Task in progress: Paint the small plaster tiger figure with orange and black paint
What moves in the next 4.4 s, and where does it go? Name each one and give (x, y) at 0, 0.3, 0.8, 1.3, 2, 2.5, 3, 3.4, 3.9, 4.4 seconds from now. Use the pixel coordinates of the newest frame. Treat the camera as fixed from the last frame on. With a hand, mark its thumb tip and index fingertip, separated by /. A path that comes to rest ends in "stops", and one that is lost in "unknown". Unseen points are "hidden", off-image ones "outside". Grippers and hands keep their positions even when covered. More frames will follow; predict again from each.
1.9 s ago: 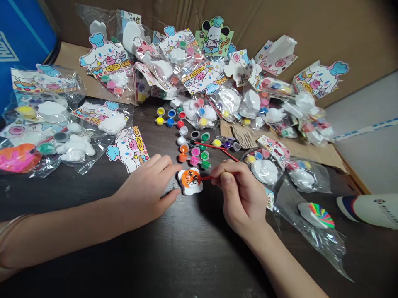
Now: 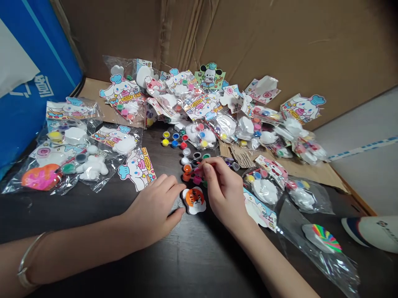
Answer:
red paintbrush: (202, 171) (201, 170) (229, 188) (224, 188) (224, 188) (224, 189) (226, 188) (223, 192) stops
right hand: (205, 163)/(200, 172) (203, 165)/(198, 173) (238, 180)/(229, 189) (230, 179)/(226, 190) (230, 178)/(227, 190) (229, 178)/(226, 190) (231, 178)/(227, 191) (227, 181)/(225, 192) stops

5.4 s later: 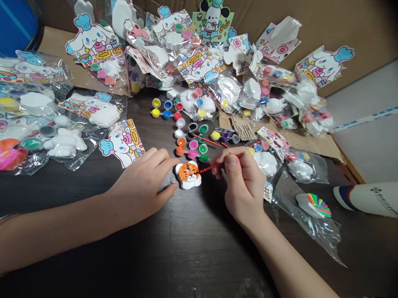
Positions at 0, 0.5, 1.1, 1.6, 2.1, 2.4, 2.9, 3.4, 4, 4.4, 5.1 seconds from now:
red paintbrush: (217, 166) (218, 164) (217, 164) (220, 163) (216, 161) (215, 160) (228, 149) (194, 140) (215, 159) (213, 159) (216, 157)
right hand: (229, 153)/(216, 165) (230, 154)/(218, 165) (229, 154)/(216, 165) (230, 153)/(218, 163) (223, 153)/(214, 163) (221, 152)/(213, 162) (239, 138)/(226, 148) (194, 130)/(189, 142) (222, 146)/(215, 159) stops

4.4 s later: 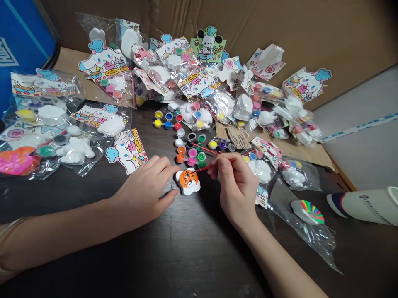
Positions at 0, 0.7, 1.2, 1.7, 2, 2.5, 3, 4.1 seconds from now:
red paintbrush: (211, 166) (214, 165) (215, 164) (213, 167) (215, 166) (214, 169) (216, 169) (273, 157)
left hand: (173, 186)/(181, 171) (173, 186)/(180, 171) (174, 187)/(181, 172) (174, 186)/(181, 173) (174, 186)/(180, 173) (174, 186)/(180, 174) (175, 186)/(180, 175) (178, 196)/(193, 183)
right hand: (219, 158)/(212, 168) (221, 157)/(213, 167) (221, 156)/(214, 167) (221, 158)/(213, 169) (220, 156)/(215, 168) (222, 157)/(216, 169) (221, 157)/(216, 168) (292, 145)/(268, 153)

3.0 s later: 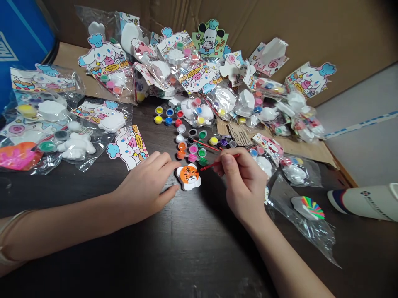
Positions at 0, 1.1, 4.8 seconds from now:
red paintbrush: (216, 164) (317, 157) hidden
left hand: (175, 182)/(181, 171) (179, 192)/(193, 178) (179, 194)/(188, 174)
right hand: (222, 152)/(217, 164) (294, 139)/(269, 148) unknown

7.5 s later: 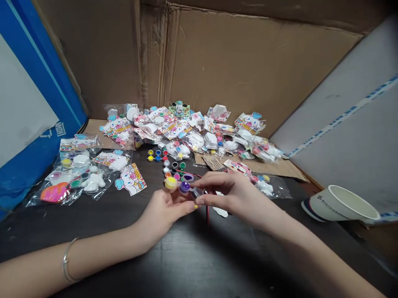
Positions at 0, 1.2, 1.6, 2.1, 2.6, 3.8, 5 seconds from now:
red paintbrush: (207, 214) (207, 214) (207, 214) (207, 214) (207, 214) hidden (189, 179)
strip of yellow, purple and brown paint pots: (185, 187) (168, 179) (170, 182) (176, 181) (156, 186) (144, 204) (144, 204)
left hand: (205, 203)/(194, 195) (182, 194)/(182, 190) (187, 197)/(185, 193) (189, 196)/(190, 190) (197, 250)/(204, 251) (193, 269)/(197, 263) (190, 255)/(193, 238)
right hand: (195, 197)/(188, 189) (178, 191)/(181, 206) (185, 190)/(188, 203) (194, 180)/(195, 186) (169, 173)/(169, 179) (206, 209)/(209, 219) (183, 174)/(185, 181)

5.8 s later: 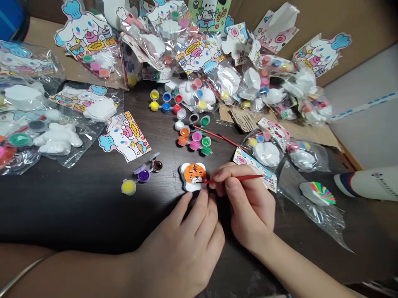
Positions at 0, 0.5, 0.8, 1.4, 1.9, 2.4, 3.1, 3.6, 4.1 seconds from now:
red paintbrush: (231, 179) (231, 182) (232, 184) (231, 183) (226, 182) (228, 186) (225, 186) stops
right hand: (229, 177)/(214, 184) (228, 181)/(215, 187) (228, 183)/(214, 189) (227, 181)/(214, 187) (224, 182)/(212, 189) (223, 184)/(210, 192) stops

